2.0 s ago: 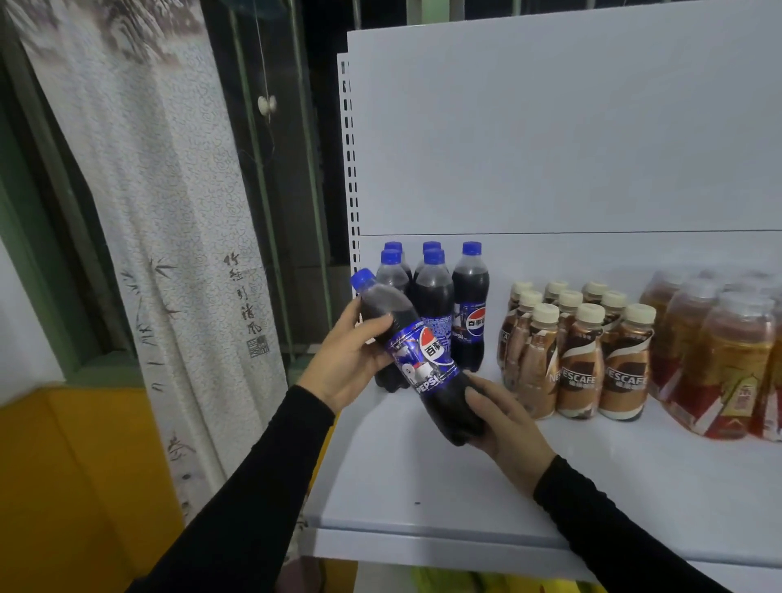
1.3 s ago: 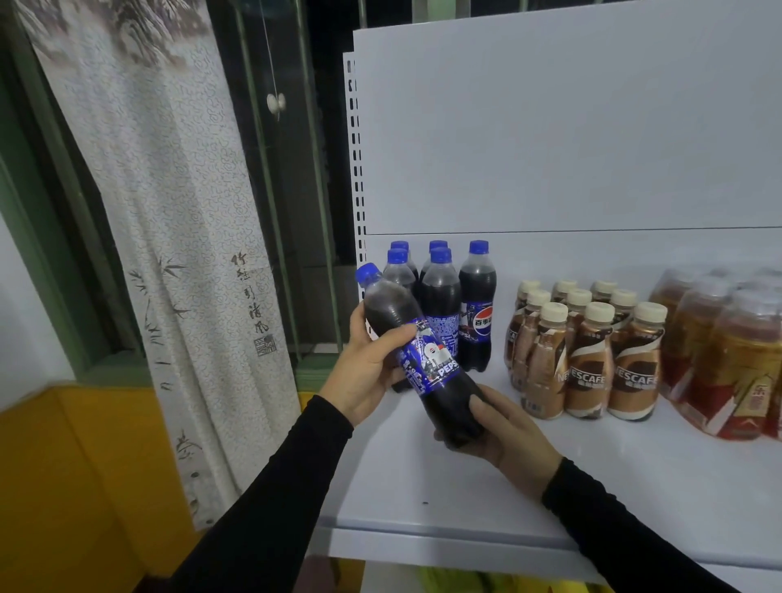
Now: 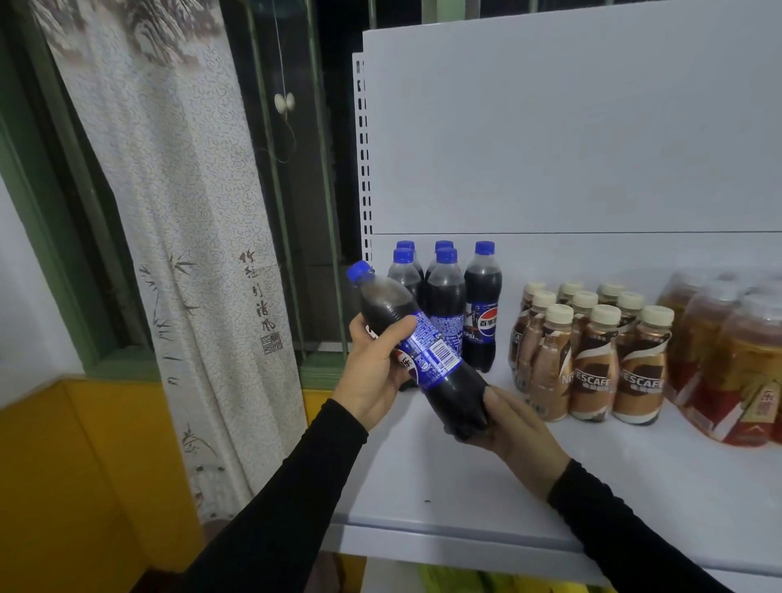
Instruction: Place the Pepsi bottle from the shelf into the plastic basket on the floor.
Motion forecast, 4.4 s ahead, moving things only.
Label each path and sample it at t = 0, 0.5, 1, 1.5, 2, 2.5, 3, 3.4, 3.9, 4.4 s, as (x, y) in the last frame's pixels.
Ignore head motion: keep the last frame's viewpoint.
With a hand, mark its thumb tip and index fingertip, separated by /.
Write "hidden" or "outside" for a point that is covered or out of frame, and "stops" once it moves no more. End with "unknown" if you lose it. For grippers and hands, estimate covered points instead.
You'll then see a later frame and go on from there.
Pepsi bottle with blue cap: (424, 351) (421, 349) (424, 336) (404, 326) (405, 337) (401, 331) (452, 346) (453, 350) (432, 343) (532, 356)
left hand: (415, 324)/(391, 306) (418, 325)/(387, 298) (426, 333)/(386, 280) (387, 305)/(380, 301) (381, 314)/(391, 322) (408, 329)/(373, 282) (451, 380)/(446, 303) (450, 382)/(447, 306) (420, 331)/(390, 293) (521, 338)/(494, 299)
right hand: (479, 403)/(452, 387) (472, 410)/(450, 384) (461, 397)/(444, 373) (415, 403)/(436, 315) (404, 379)/(418, 305) (433, 368)/(421, 349) (439, 408)/(454, 355) (444, 408)/(456, 358) (461, 393)/(466, 354) (681, 436)/(726, 378)

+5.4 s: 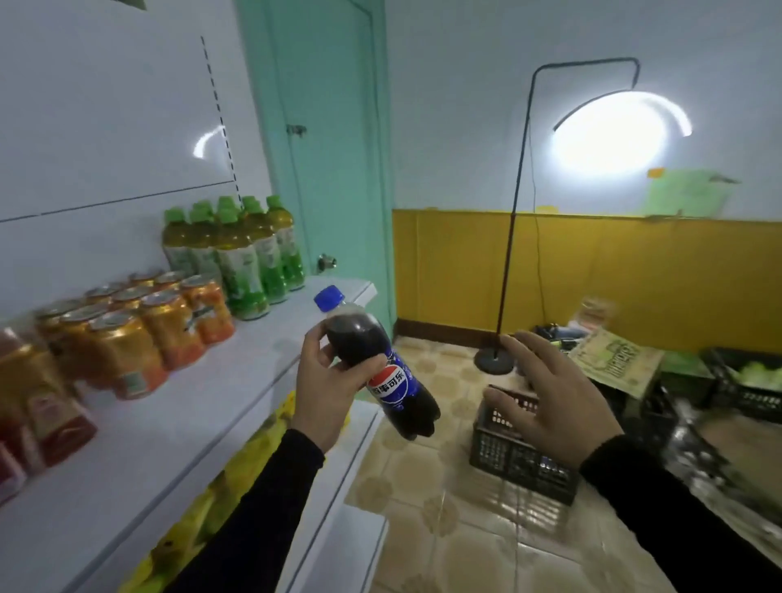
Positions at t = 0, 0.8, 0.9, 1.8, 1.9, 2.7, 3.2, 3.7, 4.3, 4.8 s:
Pepsi bottle with blue cap: (381, 367) (526, 300) (532, 298) (532, 373) (531, 395) (543, 436) (540, 441) stops
left hand: (376, 363)/(343, 322) (525, 318)/(513, 289) (532, 318)/(521, 289) (530, 375)/(510, 361) (527, 396)/(506, 385) (533, 438)/(514, 432) (541, 441)/(518, 436) (547, 445)/(522, 440) (549, 447)/(527, 445) (542, 446)/(519, 444)
right hand: (488, 387)/(503, 337) (582, 321)/(596, 313) (585, 319)/(598, 313) (565, 395)/(574, 396) (564, 412)/(572, 411) (558, 442)/(566, 441) stops

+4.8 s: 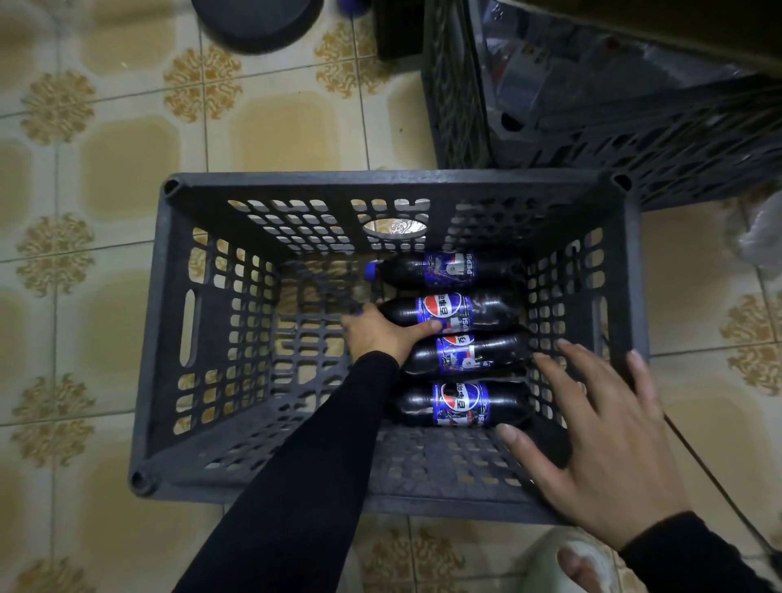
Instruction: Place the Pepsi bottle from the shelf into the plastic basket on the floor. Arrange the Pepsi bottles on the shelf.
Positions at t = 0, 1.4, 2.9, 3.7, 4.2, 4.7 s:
Pepsi bottle with blue cap: (445, 311) (469, 344) hidden hidden hidden hidden
left hand: (442, 321)/(378, 312) (322, 202)/(286, 184) unknown
right hand: (509, 420)/(545, 367) (666, 453)/(662, 221) unknown

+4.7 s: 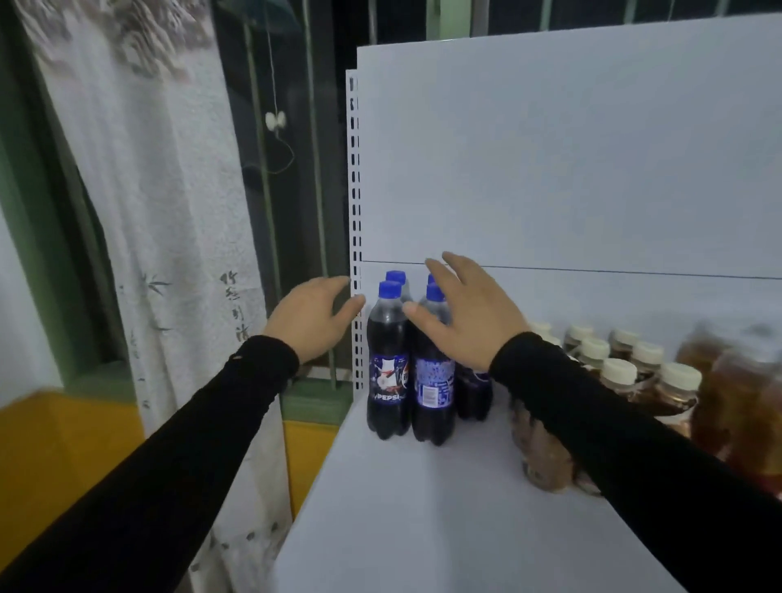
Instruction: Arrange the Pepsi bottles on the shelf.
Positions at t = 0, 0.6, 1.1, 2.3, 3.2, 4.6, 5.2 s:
Pepsi bottle with blue cap: (402, 291) (387, 297) (346, 322) (432, 402) (457, 367) (417, 363) (413, 362)
left hand: (363, 296)/(347, 277) (385, 296)/(392, 298) (359, 272)/(355, 268) (412, 354)/(419, 338) (442, 308)/(440, 297) (418, 307)/(408, 289) (419, 305)/(408, 286)
right hand: (406, 305)/(428, 258) (382, 297)/(400, 272) (381, 299)/(403, 270) (420, 387)/(438, 343) (472, 422)/(476, 387) (443, 444)/(446, 393) (444, 438)/(448, 393)

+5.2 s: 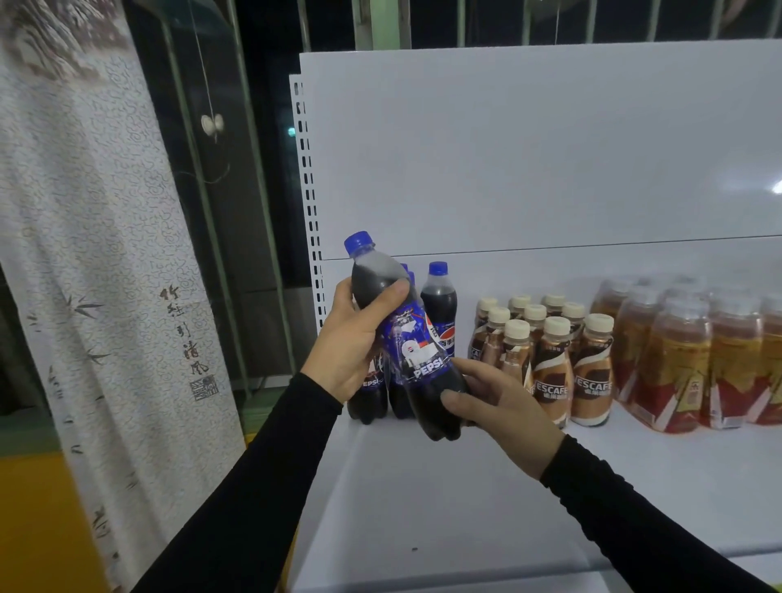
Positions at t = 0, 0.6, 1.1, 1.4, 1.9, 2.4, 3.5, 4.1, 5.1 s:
Pepsi bottle with blue cap: (406, 339) (407, 338) (403, 339) (407, 341) (402, 342) (402, 334) (323, 323) (393, 339) (409, 360)
left hand: (404, 287)/(384, 275) (395, 286)/(383, 278) (400, 287)/(379, 274) (404, 290)/(375, 274) (399, 280)/(367, 274) (398, 301)/(366, 272) (298, 286)/(310, 294) (397, 320)/(372, 270) (410, 345)/(388, 300)
right hand: (443, 398)/(436, 362) (440, 390)/(436, 361) (434, 393)/(431, 362) (438, 395)/(425, 369) (436, 401)/(427, 364) (445, 376)/(423, 358) (332, 376)/(343, 302) (393, 399)/(402, 341) (415, 416)/(425, 356)

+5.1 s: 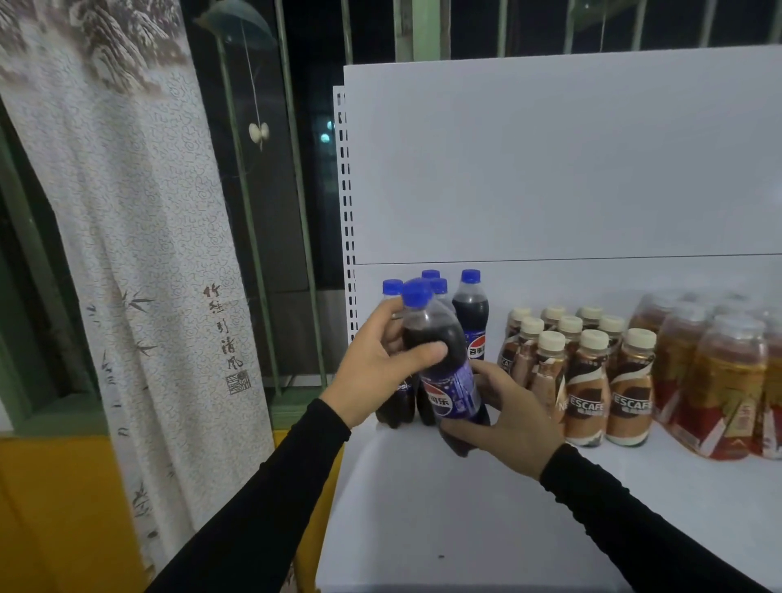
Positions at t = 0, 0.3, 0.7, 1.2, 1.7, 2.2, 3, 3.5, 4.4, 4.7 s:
Pepsi bottle with blue cap: (441, 367) (441, 374) (438, 375) (344, 316) (357, 316) (373, 330) (378, 302) stops
Pepsi bottle with blue cap: (430, 278) (430, 278) (430, 278) (430, 278) (430, 278) (430, 278) (430, 278) (416, 291) (423, 214) (427, 182)
left hand: (445, 352)/(422, 306) (422, 328)/(412, 306) (448, 342)/(430, 307) (367, 276)/(349, 245) (374, 291)/(359, 268) (388, 305)/(383, 288) (399, 277)/(399, 276) (440, 271)/(435, 260) (415, 143)/(410, 134) (392, 106)/(386, 96)
right hand: (446, 423)/(457, 364) (445, 419)/(459, 369) (443, 423)/(454, 374) (433, 368)/(450, 329) (400, 317)/(414, 270) (403, 326)/(412, 273) (410, 316)/(421, 267) (458, 302)/(472, 263) (466, 260)/(469, 246) (443, 233)/(469, 198)

